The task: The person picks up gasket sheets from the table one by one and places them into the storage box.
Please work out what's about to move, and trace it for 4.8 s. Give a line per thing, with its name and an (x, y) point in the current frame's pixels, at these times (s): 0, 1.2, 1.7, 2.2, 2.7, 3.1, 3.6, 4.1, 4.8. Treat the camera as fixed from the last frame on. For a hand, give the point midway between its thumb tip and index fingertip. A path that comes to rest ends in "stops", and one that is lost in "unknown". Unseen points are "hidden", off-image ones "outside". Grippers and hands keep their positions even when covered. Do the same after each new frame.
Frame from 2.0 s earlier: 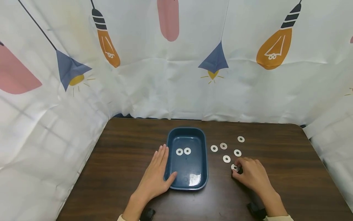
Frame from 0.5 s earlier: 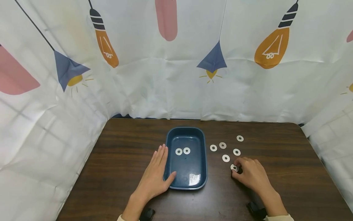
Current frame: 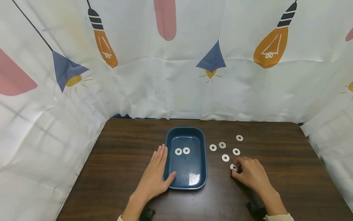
silver ring gasket: (233, 167) (233, 167) (232, 166) (232, 167) (228, 164) (224, 158) (220, 156) (217, 153) (208, 149)
right hand: (231, 170) (230, 170) (229, 170) (228, 169) (224, 166) (221, 161) (217, 157) (213, 155) (203, 151)

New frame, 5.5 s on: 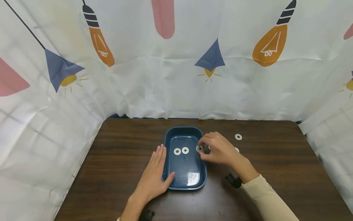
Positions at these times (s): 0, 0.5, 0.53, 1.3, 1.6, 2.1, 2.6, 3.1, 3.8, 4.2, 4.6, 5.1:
silver ring gasket: (200, 148) (194, 145) (194, 145) (187, 139) (185, 139) (182, 137) (181, 145) stops
right hand: (194, 151) (189, 148) (188, 148) (182, 142) (179, 141) (176, 139) (174, 137) (185, 136) (201, 140) (210, 145) (214, 150) (218, 154)

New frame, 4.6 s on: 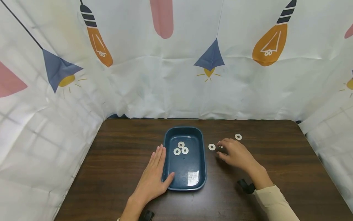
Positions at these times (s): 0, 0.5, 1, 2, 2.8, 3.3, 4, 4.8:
right hand: (214, 151) (218, 154) (219, 156) (222, 159) stops

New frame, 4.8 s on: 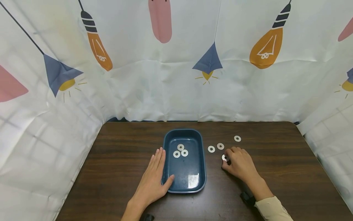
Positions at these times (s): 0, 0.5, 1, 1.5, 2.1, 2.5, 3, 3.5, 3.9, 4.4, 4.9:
silver ring gasket: (225, 158) (224, 159) (223, 158) (223, 158) (220, 157) (219, 154) (217, 154) (214, 152) (212, 149) (211, 148) (206, 149)
right hand: (222, 161) (221, 161) (219, 160) (220, 160) (216, 159) (216, 157) (213, 156) (210, 155) (209, 152) (206, 150) (202, 152)

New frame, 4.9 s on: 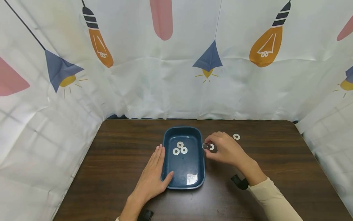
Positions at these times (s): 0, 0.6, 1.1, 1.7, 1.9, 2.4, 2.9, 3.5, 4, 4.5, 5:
silver ring gasket: (206, 146) (199, 146) (193, 145) (186, 146) (185, 147) (180, 149) (178, 152) (176, 156) (174, 160) stops
right hand: (201, 149) (194, 149) (188, 148) (181, 149) (179, 150) (174, 152) (172, 155) (166, 156) (177, 150) (194, 149) (220, 149)

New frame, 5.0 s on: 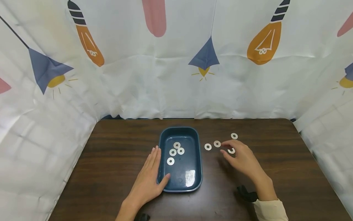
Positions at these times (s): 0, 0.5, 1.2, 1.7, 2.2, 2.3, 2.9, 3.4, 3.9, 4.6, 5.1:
right hand: (217, 149) (230, 153) (227, 154) (229, 158) (229, 157) (229, 157) (228, 158) (229, 158) (229, 157) (225, 154) (222, 153)

